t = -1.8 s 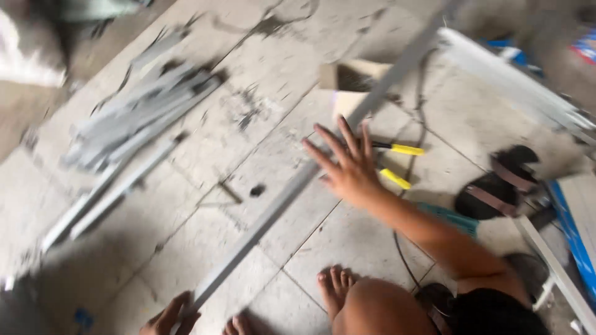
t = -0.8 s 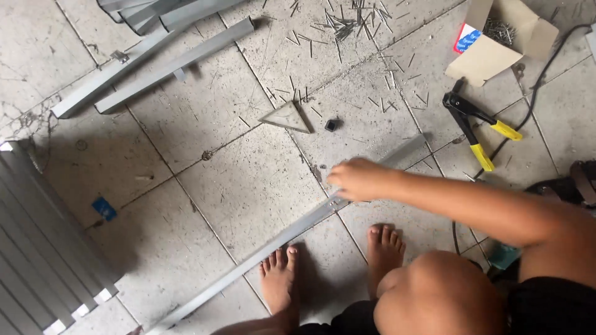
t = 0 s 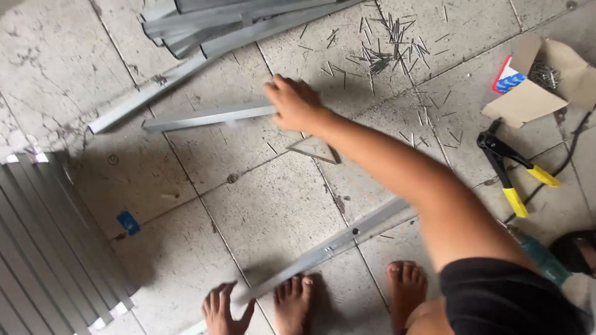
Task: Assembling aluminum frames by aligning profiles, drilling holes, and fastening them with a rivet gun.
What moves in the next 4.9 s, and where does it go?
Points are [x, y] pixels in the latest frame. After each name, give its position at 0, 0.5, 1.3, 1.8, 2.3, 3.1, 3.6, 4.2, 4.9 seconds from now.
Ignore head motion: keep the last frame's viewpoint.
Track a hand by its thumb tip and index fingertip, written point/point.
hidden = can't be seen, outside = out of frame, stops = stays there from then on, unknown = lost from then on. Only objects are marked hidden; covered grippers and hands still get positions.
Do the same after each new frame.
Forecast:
long aluminum bar with a hole: [223, 312] outside [252, 305] [263, 309] [245, 314] [253, 305] stops
short aluminum crossbar: [223, 115] [437, 170] [402, 183] [405, 188] [407, 192] [409, 194] [407, 189] stops
teal electric drill: [540, 257] [540, 257] [540, 257] [540, 257] [526, 276] [512, 277] [479, 259] [461, 252] [450, 249]
left hand: [254, 305]/[235, 286] [317, 262]/[325, 237] [390, 216]/[380, 207] [391, 225]/[394, 192] [395, 221]/[411, 199] [405, 221]/[415, 199] [405, 224]/[418, 200] [414, 228]/[417, 204] [410, 227]/[417, 206]
right hand: [282, 114]/[272, 94] [429, 232]/[439, 221] [423, 240]/[428, 220] [432, 245]/[437, 219] [532, 289]/[560, 285] [542, 321]/[546, 275] [518, 303]/[505, 255] [512, 288]/[474, 244] [486, 278]/[443, 250]

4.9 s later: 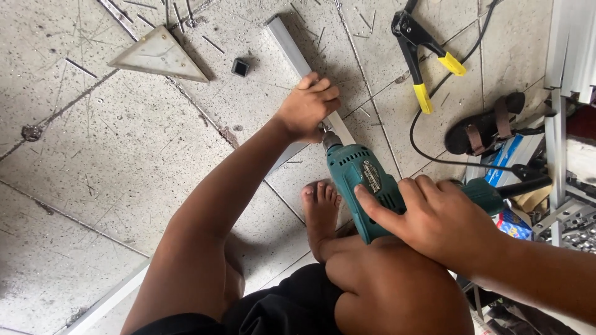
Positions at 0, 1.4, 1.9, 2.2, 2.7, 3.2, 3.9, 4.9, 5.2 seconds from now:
teal electric drill: [371, 191] [378, 182] [442, 173] [415, 163] [434, 166] stops
rivet gun with yellow grips: [422, 52] [422, 52] [422, 52] [422, 52] [405, 33] [334, 188] [356, 182] [365, 182] [363, 163]
left hand: [325, 134]/[332, 107] [315, 130]/[329, 104] [320, 121]/[327, 88] [342, 179]/[339, 158] [350, 169]/[346, 146] [338, 193]/[340, 166] [361, 193]/[354, 164] [378, 183]/[373, 179] [371, 139]/[375, 142]
right hand: [404, 206]/[361, 183] [415, 191]/[362, 167] [426, 189]/[434, 181] [408, 191]/[412, 180] [404, 66]/[407, 44] outside [377, 127]/[373, 131] [388, 191]/[373, 158] [352, 204]/[357, 196]

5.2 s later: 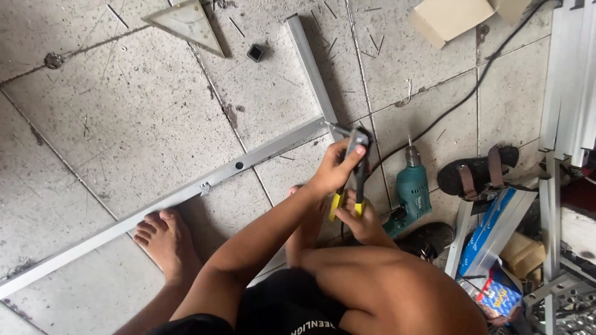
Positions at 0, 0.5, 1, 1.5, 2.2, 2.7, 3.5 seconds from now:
short aluminum crossbar: [322, 98] [322, 98] [334, 98] [331, 98] [335, 94] stops
rivet gun with yellow grips: [352, 169] [345, 167] [352, 162] [352, 156] [361, 155] [366, 164] [365, 161]
left hand: [364, 146]/[367, 153] [331, 133]/[347, 152] [317, 146]/[344, 100] [319, 137]/[343, 113] [359, 172]/[349, 149] [350, 128]/[368, 150] [346, 128]/[366, 148]
right hand: [335, 212]/[340, 206] [354, 196]/[373, 183] [361, 187]/[371, 181] [369, 180]/[366, 188] [369, 166]/[368, 195] [367, 206]/[376, 198] [370, 195]/[378, 189]

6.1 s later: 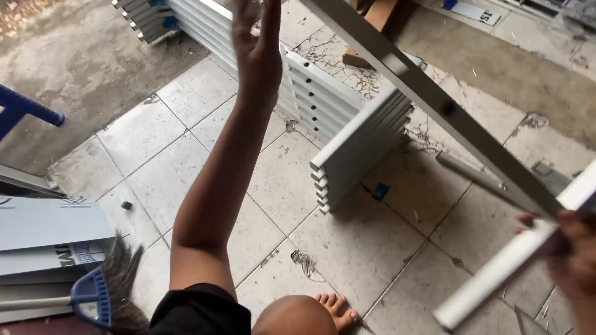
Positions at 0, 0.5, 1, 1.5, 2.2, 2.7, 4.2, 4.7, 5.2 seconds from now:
long aluminum bar with a hole: [312, 5] [223, 21] [220, 25] [256, 5] [264, 20] [271, 16] hidden hidden hidden
short aluminum crossbar: [531, 237] [374, 134] [361, 120] [394, 58] [391, 95] [387, 87] hidden hidden hidden
left hand: [276, 10]/outside [243, 34]/[255, 40] [242, 37]/[254, 42] [260, 108]/[261, 98] [281, 167]/[282, 165] [297, 77]/[293, 66] unknown
right hand: [549, 206]/[547, 199] [371, 115]/[388, 126] [354, 101]/[366, 108] [394, 44]/[395, 48] [378, 93]/[399, 86] [376, 84]/[394, 76] outside unknown

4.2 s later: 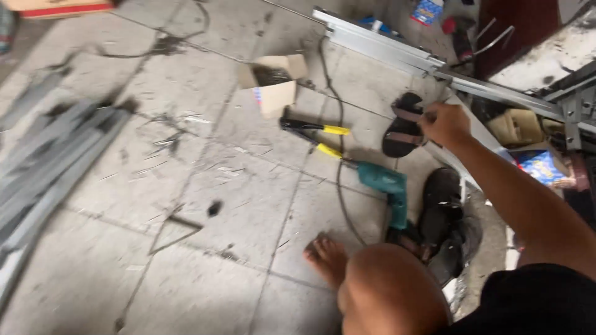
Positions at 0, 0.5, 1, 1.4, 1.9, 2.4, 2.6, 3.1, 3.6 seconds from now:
long aluminum bar with blue-braced T end: hidden [418, 2] outside [337, 37] [240, 247] [260, 304] outside outside outside
small black end cap: [214, 208] [214, 208] [214, 208] [214, 208] [214, 208] [214, 208] [214, 208] [214, 208] [213, 152]
right hand: [423, 120]/[424, 117] [425, 65]/[435, 51] [372, 100]/[378, 93] [285, 177]/[283, 158] [297, 149]/[272, 128] [285, 221]/[273, 225] [266, 267]/[267, 269] [232, 210]/[222, 210] [208, 154]/[207, 149]

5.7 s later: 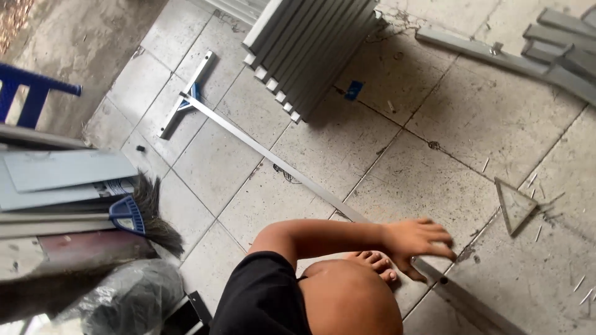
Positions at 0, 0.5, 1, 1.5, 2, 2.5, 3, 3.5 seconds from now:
long aluminum bar with blue-braced T end: [303, 180] [302, 180] [305, 186] [305, 186] [293, 165] [337, 184] [358, 178] [360, 180]
small black end cap: hidden hidden [186, 197] [184, 174] [189, 142] hidden hidden hidden
short aluminum crossbar: hidden hidden hidden hidden [540, 330] outside [549, 302] [553, 300]
left hand: [424, 277]/[450, 257] [397, 249]/[414, 241] [193, 195]/[190, 196] [183, 184]/[170, 181] [375, 231]/[390, 214] [430, 260]/[448, 253] [474, 280]/[479, 272] [470, 283]/[466, 272]
right hand: [529, 317]/[536, 300] [443, 296]/[441, 278] [441, 317]/[438, 307] [448, 326]/[447, 313] outside outside outside outside

